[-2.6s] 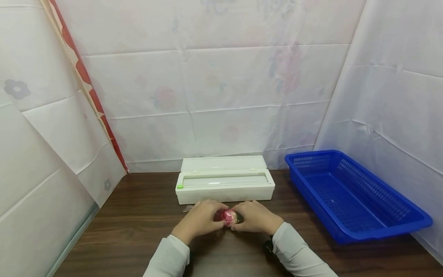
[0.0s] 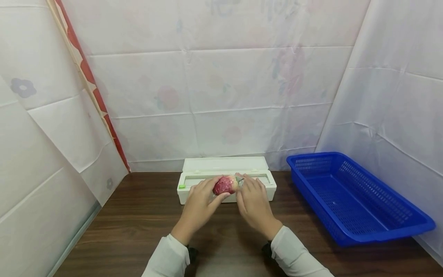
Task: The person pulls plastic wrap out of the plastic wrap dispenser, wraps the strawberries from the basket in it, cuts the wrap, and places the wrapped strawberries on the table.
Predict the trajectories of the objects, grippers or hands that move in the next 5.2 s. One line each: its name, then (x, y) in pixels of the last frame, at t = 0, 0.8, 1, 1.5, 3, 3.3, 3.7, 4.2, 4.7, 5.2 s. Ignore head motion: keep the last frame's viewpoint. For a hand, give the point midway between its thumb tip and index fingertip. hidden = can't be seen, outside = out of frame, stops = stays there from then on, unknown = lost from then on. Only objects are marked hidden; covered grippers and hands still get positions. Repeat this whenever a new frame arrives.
left hand: (220, 186) (228, 191) (225, 189) (222, 188) (227, 187) (228, 189) (222, 189) (218, 183) (211, 180) (210, 183)
right hand: (233, 192) (221, 206) (221, 203) (237, 182) (226, 189) (222, 192) (226, 187) (226, 183) stops

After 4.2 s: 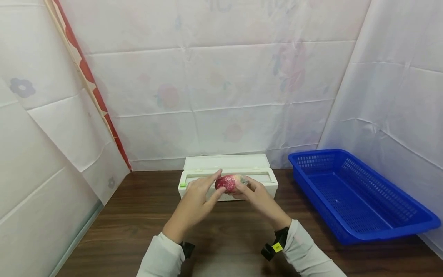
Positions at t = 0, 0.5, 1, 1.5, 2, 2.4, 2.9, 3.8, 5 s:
left hand: (219, 181) (212, 179) (210, 181) (211, 184) (214, 182) (217, 183) (220, 186) (216, 181) (218, 192)

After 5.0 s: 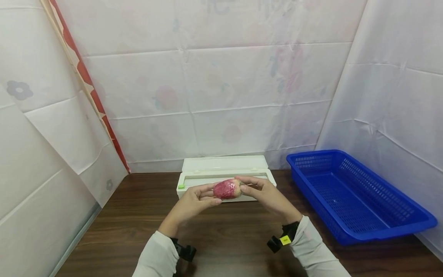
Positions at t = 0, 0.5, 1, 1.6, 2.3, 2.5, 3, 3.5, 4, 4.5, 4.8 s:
red strawberry in plastic wrap: (227, 189) (227, 189) (225, 188) (229, 194) (227, 194) (226, 195) (227, 194) (225, 196) (228, 196) (229, 197) (232, 197)
left hand: (216, 194) (217, 191) (219, 191) (222, 196) (220, 196) (219, 196) (222, 198) stops
right hand: (231, 184) (231, 184) (226, 185) (226, 190) (226, 193) (224, 189) (226, 188) (225, 191) (229, 198) (222, 202) (223, 202)

